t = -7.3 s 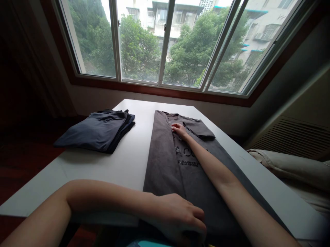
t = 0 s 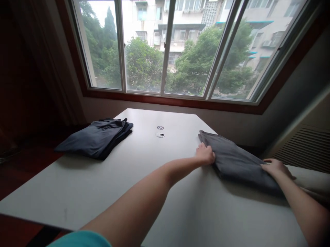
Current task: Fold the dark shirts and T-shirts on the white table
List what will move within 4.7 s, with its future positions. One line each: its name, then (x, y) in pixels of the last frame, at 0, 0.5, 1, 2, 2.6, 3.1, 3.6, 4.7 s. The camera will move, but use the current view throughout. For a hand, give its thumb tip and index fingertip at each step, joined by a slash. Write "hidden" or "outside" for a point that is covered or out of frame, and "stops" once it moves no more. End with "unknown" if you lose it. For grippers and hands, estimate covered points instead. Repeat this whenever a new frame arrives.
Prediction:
dark grey printed T-shirt: (238, 163) (232, 166) (219, 161) stops
left hand: (216, 153)/(210, 151) (156, 171)/(160, 163) (135, 170)/(141, 162) (138, 170)/(144, 163) stops
right hand: (261, 162)/(262, 165) (205, 149)/(205, 143) (148, 173)/(144, 165) (144, 178)/(139, 166) (144, 178)/(138, 167) stops

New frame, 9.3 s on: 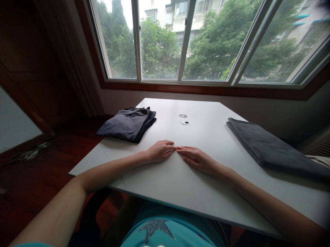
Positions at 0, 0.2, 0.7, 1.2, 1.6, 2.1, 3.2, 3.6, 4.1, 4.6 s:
blue-grey polo shirt: (126, 123) (126, 123) (126, 123) (126, 123) (128, 119) (127, 120) (130, 122) (143, 137) (154, 153) (154, 159)
left hand: (173, 152)/(180, 149) (173, 152)/(179, 149) (165, 144)/(165, 145) (132, 139)/(132, 137) (131, 137)/(132, 137) (136, 137)/(132, 137) (151, 136)/(146, 136) (171, 160)/(164, 160) (181, 202)/(174, 198) (158, 140)/(160, 140)

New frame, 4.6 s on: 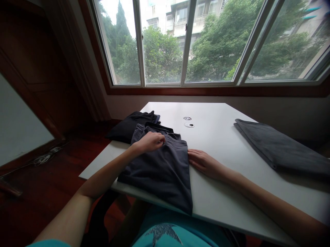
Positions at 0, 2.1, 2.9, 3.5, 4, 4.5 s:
blue-grey polo shirt: (159, 163) (205, 111) stops
right hand: (189, 161)/(180, 157) (206, 130)/(208, 129) (201, 125)/(202, 123) (184, 119)/(187, 121) unknown

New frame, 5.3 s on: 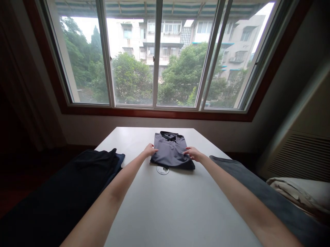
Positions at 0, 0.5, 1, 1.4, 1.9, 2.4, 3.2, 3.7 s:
blue-grey polo shirt: (171, 150) (172, 156) (172, 159) (172, 161) (172, 192) (172, 185) (166, 185) (155, 186)
left hand: (159, 151)/(155, 148) (151, 162)/(153, 160) (158, 160)/(158, 151) (155, 164)/(158, 159) outside (167, 174)/(168, 166) (137, 189)/(144, 180) (109, 214)/(113, 211)
right hand: (181, 152)/(184, 149) (199, 175)/(188, 168) (180, 168)/(179, 163) (189, 172)/(186, 167) outside (177, 167)/(175, 164) (155, 149)/(156, 148) (133, 143)/(131, 140)

